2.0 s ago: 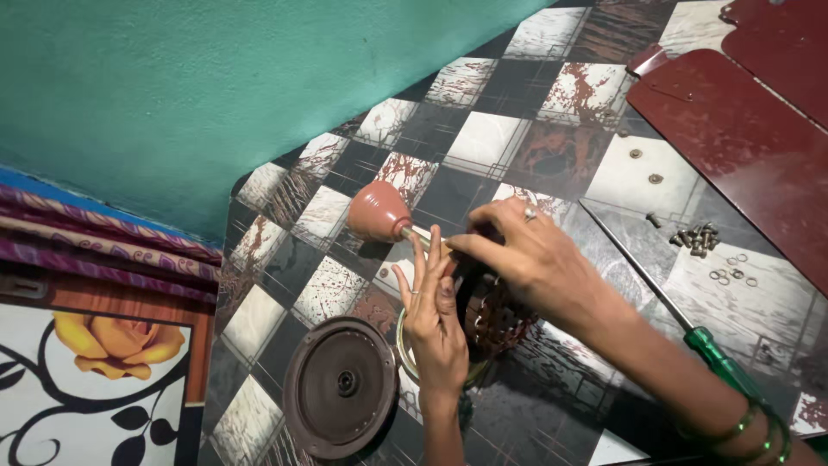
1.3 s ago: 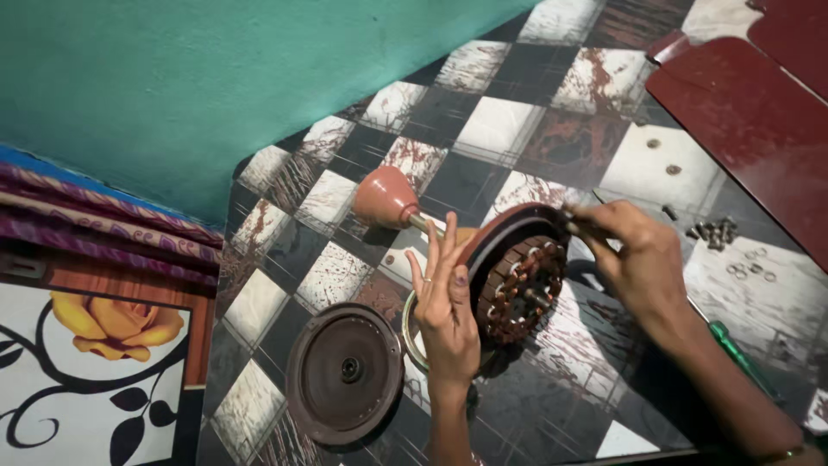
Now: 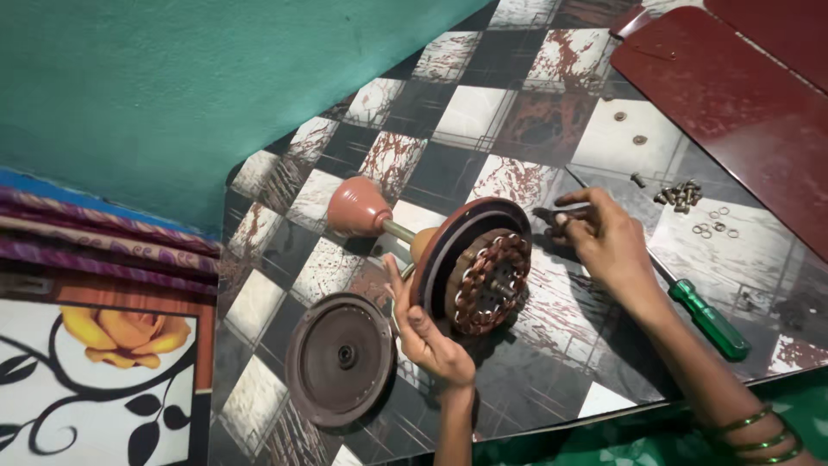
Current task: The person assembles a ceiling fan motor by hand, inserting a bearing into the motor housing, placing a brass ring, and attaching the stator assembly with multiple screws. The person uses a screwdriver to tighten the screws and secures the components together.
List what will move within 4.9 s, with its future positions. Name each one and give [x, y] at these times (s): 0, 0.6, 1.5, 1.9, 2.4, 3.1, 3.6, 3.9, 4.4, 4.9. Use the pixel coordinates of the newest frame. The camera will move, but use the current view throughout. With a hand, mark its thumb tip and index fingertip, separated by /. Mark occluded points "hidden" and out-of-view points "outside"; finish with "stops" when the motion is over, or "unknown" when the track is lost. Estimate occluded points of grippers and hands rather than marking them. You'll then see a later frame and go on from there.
brown fan motor with copper coils and downrod: [475, 268] [461, 278] [474, 261] [474, 254] [470, 254] [472, 258] stops
small dark cleaning rag: [543, 215] [530, 217] [513, 204] [506, 199] [510, 209] [515, 222] [510, 214] [530, 223] [529, 255] [528, 261]
left hand: [412, 313]/[421, 271] [410, 280]/[411, 241] [415, 263]/[435, 239] [415, 262]/[436, 238] [412, 274]/[422, 244] [411, 275]/[423, 243] [412, 285]/[423, 254] stops
right hand: [562, 222]/[559, 205] [543, 220]/[546, 201] [490, 219]/[474, 204] [527, 216]/[509, 199] [503, 213]/[483, 196] [530, 238]/[520, 224] [524, 234]/[515, 214] [544, 242]/[539, 226] [533, 262]/[526, 248] [535, 268]/[530, 253]

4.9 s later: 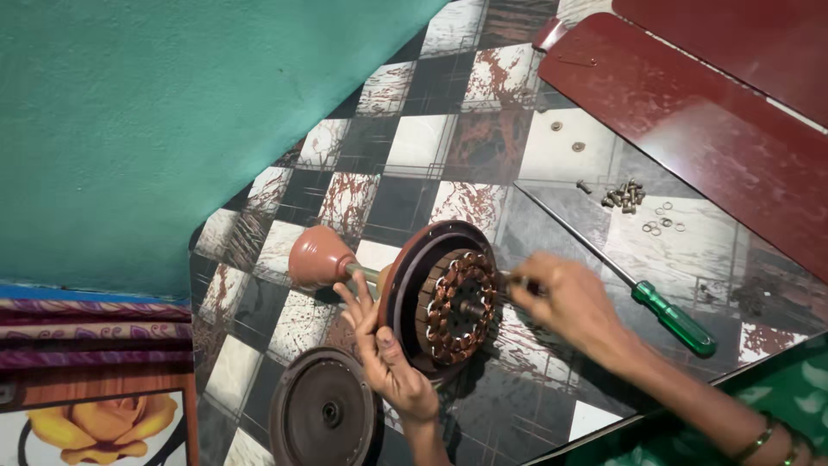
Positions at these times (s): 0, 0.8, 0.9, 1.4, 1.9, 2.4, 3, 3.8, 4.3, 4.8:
small dark cleaning rag: [506, 281] [446, 226] [433, 228] [500, 241] [483, 238] [466, 235] [502, 271] [470, 244] [496, 260] [628, 292]
left hand: [381, 334]/[389, 299] [391, 322]/[377, 284] [384, 302]/[394, 260] [378, 306]/[387, 261] [376, 307]/[385, 263] [376, 305]/[387, 261] [370, 318]/[382, 270] [371, 324]/[381, 274] [375, 322]/[382, 273] [377, 341]/[379, 288]
right hand: [514, 287]/[507, 272] [475, 233]/[455, 220] [463, 233]/[445, 224] [519, 252]/[510, 240] [468, 251]/[444, 237] [488, 252]/[473, 232] [521, 284]/[511, 272] [494, 278]/[469, 247] [504, 282]/[495, 270] [659, 320]/[645, 287]

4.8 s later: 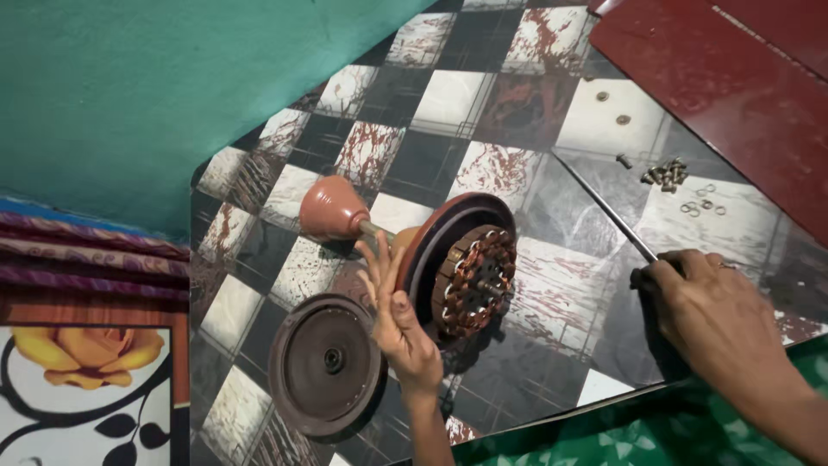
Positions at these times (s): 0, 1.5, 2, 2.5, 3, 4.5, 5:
small dark cleaning rag: [640, 278] [554, 236] [595, 269] [543, 298] hidden [596, 230] [715, 216]
green-handled screwdriver: [643, 249] [552, 129] stops
right hand: [669, 308]/[659, 275] [580, 232]/[552, 231] [628, 260]/[595, 258] [575, 292]/[541, 289] [590, 322]/[569, 291] [626, 225]/[586, 219] [761, 233]/[721, 213]

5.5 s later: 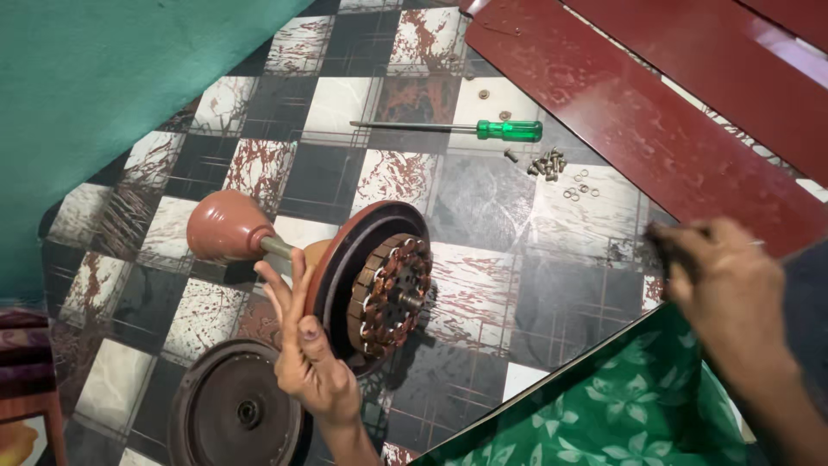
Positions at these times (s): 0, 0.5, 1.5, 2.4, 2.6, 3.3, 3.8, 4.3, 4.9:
brown fan motor with copper coils and downrod: [373, 285] [366, 285] [382, 278] [376, 282] [373, 283] [370, 295] [378, 295] [366, 314] [357, 325]
small dark cleaning rag: [656, 237] [623, 255] [433, 219] [396, 216] [364, 237] [395, 210] [388, 210] [352, 233] [336, 265]
left hand: [303, 324]/[301, 265] [295, 326]/[299, 268] [315, 308]/[323, 255] [307, 311]/[319, 259] [307, 311]/[316, 257] [294, 318]/[303, 257] [301, 315]/[307, 257] [302, 322]/[314, 261] [297, 332]/[314, 276]
right hand: [675, 266]/[665, 234] [644, 263]/[651, 244] [471, 237]/[447, 217] [428, 205]/[402, 208] [393, 221]/[364, 222] [412, 216]/[397, 213] [414, 206]/[402, 209] [367, 247]/[369, 230] [349, 270]/[358, 262]

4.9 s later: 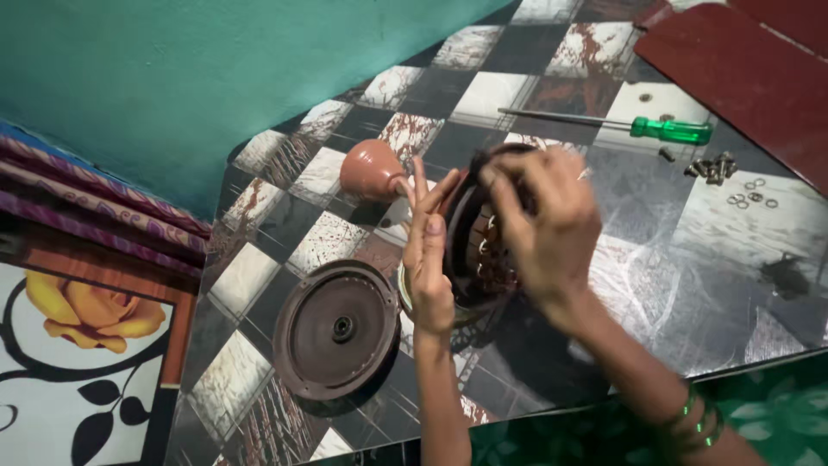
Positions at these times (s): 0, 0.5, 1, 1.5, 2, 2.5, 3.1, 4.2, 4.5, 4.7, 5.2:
brown fan motor with copper coils and downrod: [481, 227] [487, 211] [500, 219] [502, 219] [499, 222] [497, 220] [490, 207] [489, 217] [488, 217] [489, 219] [475, 228]
small dark cleaning rag: [480, 164] [463, 210] [468, 269] hidden hidden hidden [528, 159] [542, 228] hidden hidden hidden
left hand: [429, 213]/[455, 173] [394, 226]/[452, 173] [393, 221]/[455, 176] [419, 212]/[455, 172] [425, 213]/[454, 177] [418, 215]/[447, 178] [406, 212]/[431, 174] [406, 219]/[430, 179] [405, 220]/[429, 181] [405, 221]/[429, 181] [404, 230]/[429, 189]
right hand: [490, 172]/[501, 166] [467, 214]/[477, 203] [472, 281]/[479, 266] [510, 316]/[500, 296] [542, 288]/[547, 278] [526, 306]/[520, 292] [538, 172]/[536, 156] [542, 237]/[541, 226] [510, 295]/[505, 276] [529, 269]/[530, 256] [482, 170]/[494, 162]

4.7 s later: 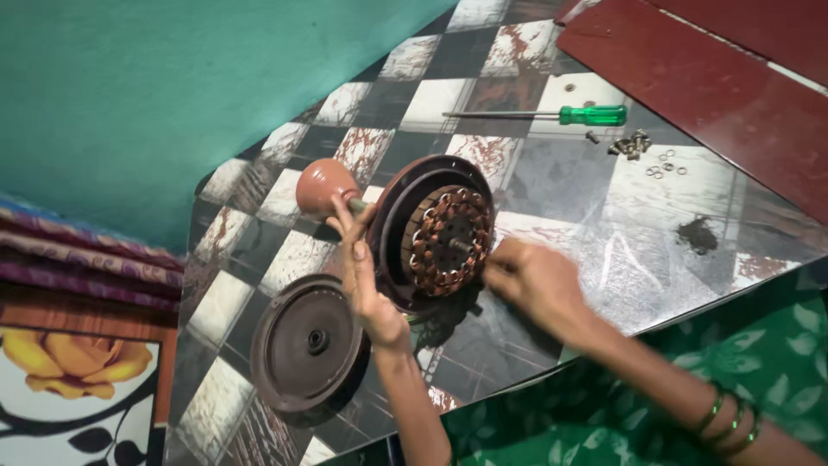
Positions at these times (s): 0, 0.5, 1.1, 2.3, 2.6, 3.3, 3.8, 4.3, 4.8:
small dark cleaning rag: hidden hidden [477, 347] [487, 323] [490, 293] [496, 231] [489, 254] [489, 243] [501, 205]
left hand: [353, 245]/[374, 204] [354, 253]/[375, 211] [352, 252]/[373, 211] [382, 215]/[393, 185] [368, 214]/[381, 183] [364, 212]/[375, 178] stops
right hand: [488, 275]/[488, 262] [420, 189]/[430, 180] [501, 365]/[476, 346] [512, 345]/[493, 326] [487, 336]/[462, 325] [492, 242]/[493, 227] [486, 262]/[489, 251] [486, 259]/[490, 244] [502, 209]/[507, 201]

